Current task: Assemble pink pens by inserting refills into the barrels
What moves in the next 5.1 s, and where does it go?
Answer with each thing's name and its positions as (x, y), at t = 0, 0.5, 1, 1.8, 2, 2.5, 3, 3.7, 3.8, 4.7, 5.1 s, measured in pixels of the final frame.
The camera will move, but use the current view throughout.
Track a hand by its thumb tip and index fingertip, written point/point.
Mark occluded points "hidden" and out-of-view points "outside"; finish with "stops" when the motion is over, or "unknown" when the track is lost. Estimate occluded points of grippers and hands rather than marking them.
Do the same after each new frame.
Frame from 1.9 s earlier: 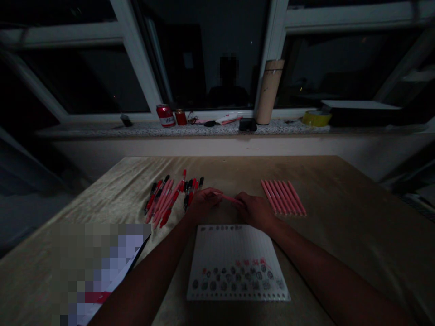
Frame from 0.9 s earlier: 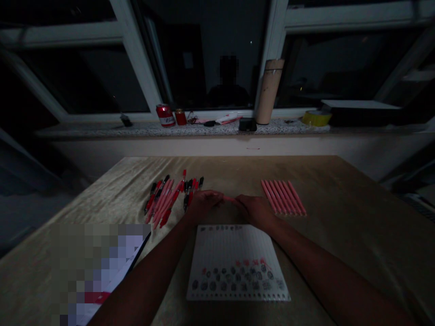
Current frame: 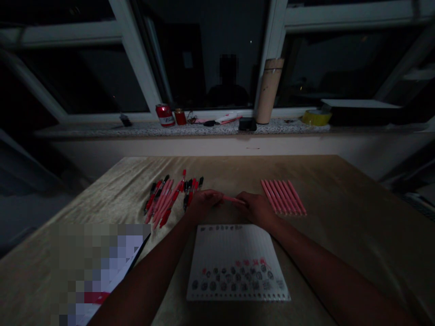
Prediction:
pink pen: (229, 199) (235, 195) (239, 194) (243, 193) stops
left hand: (222, 196)/(223, 199) (224, 200)/(222, 196) (226, 204)/(224, 198) (226, 205)/(225, 200) (225, 206)/(225, 200) (226, 205)/(225, 200) (218, 202)/(224, 198) (214, 202)/(223, 199) (214, 202)/(224, 198) (215, 201)/(223, 198) (219, 202)/(223, 198)
right hand: (236, 204)/(237, 203) (247, 185)/(247, 191) (261, 180)/(241, 191) (266, 177)/(251, 189) stops

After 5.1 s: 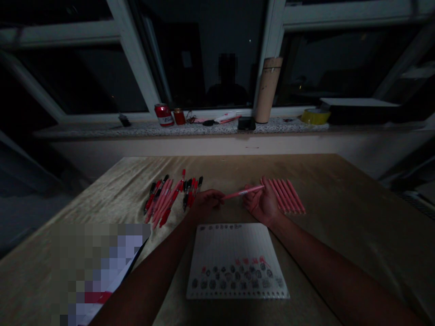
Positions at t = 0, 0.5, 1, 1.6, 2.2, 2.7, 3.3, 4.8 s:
pink pen: (242, 193) (243, 192) (242, 192) (242, 193) (243, 192) (242, 192) (256, 199) (263, 215)
left hand: (219, 201)/(223, 197) (224, 200)/(223, 199) (225, 203)/(222, 201) (225, 204)/(223, 201) (225, 200)/(222, 201) (223, 200)/(221, 200) (228, 207)/(226, 206) (234, 213)/(232, 212)
right hand: (264, 177)/(250, 188) (267, 176)/(250, 188) (255, 180)/(242, 190) (253, 180)/(240, 192) (269, 178)/(242, 191) (262, 177)/(245, 192) (248, 199)/(243, 203) (242, 219)/(253, 224)

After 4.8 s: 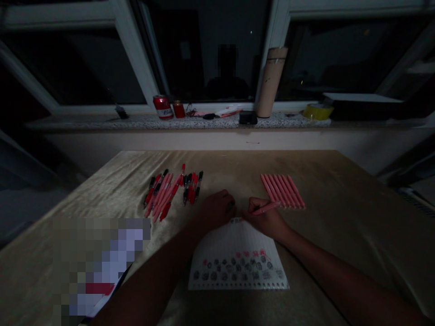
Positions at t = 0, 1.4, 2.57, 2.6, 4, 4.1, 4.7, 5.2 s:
pink pen: (264, 209) (266, 209) (264, 209) (264, 209) (264, 210) (262, 203) (253, 199) (249, 203)
left hand: (235, 208)/(233, 206) (234, 207)/(233, 206) (234, 207)/(233, 206) (234, 207)/(232, 206) (244, 218)/(242, 215) (246, 218)/(244, 216) (236, 207)/(235, 208) (234, 208)/(235, 207)
right hand: (243, 213)/(253, 218) (245, 213)/(255, 218) (243, 213)/(253, 218) (243, 214)/(254, 218) (243, 210)/(255, 218) (244, 210)/(253, 218) (279, 184)/(266, 195) (270, 192)/(264, 203)

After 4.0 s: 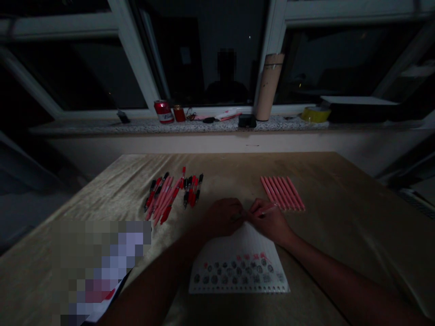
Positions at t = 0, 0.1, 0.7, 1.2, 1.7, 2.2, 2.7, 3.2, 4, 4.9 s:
pink pen: (264, 212) (262, 206) (253, 202) (250, 205) (240, 207) (234, 200) (256, 190) (262, 190) stops
left hand: (245, 220)/(242, 218) (246, 221)/(244, 219) (236, 210)/(236, 210) (234, 211)/(235, 210) (227, 201)/(227, 201) (220, 190)/(222, 193) (220, 187)/(224, 188) (220, 189)/(225, 189) (222, 192)/(225, 191) (223, 192)/(225, 192)
right hand: (243, 213)/(255, 220) (244, 213)/(253, 220) (279, 186)/(265, 197) (269, 194)/(264, 205) (252, 216)/(249, 213) (251, 214)/(249, 214) (263, 206)/(267, 211) (267, 205)/(274, 210) (266, 197)/(272, 199) (268, 196)/(273, 201)

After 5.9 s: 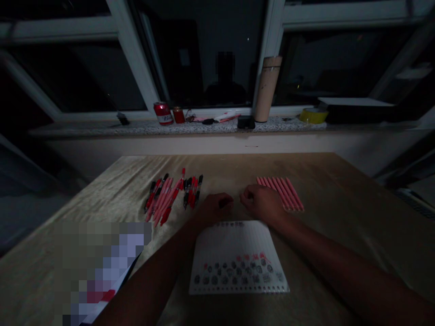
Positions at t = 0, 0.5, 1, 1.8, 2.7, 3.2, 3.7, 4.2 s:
pink pen: (166, 203) hidden hidden (171, 193) (216, 185) (234, 190) (243, 191) (243, 192)
left hand: (232, 206)/(234, 203) (182, 182)/(174, 186) (182, 186)/(177, 190) (178, 198)/(168, 197) (214, 190)/(211, 195) (222, 186)/(229, 195) (217, 186)/(225, 194) (216, 186)/(225, 194)
right hand: (244, 196)/(247, 200) (239, 198)/(241, 202) (239, 200)/(240, 203) (239, 200)/(240, 203) (236, 196)/(236, 197) (245, 184)/(245, 183) (265, 177)/(256, 188) (264, 176)/(259, 190)

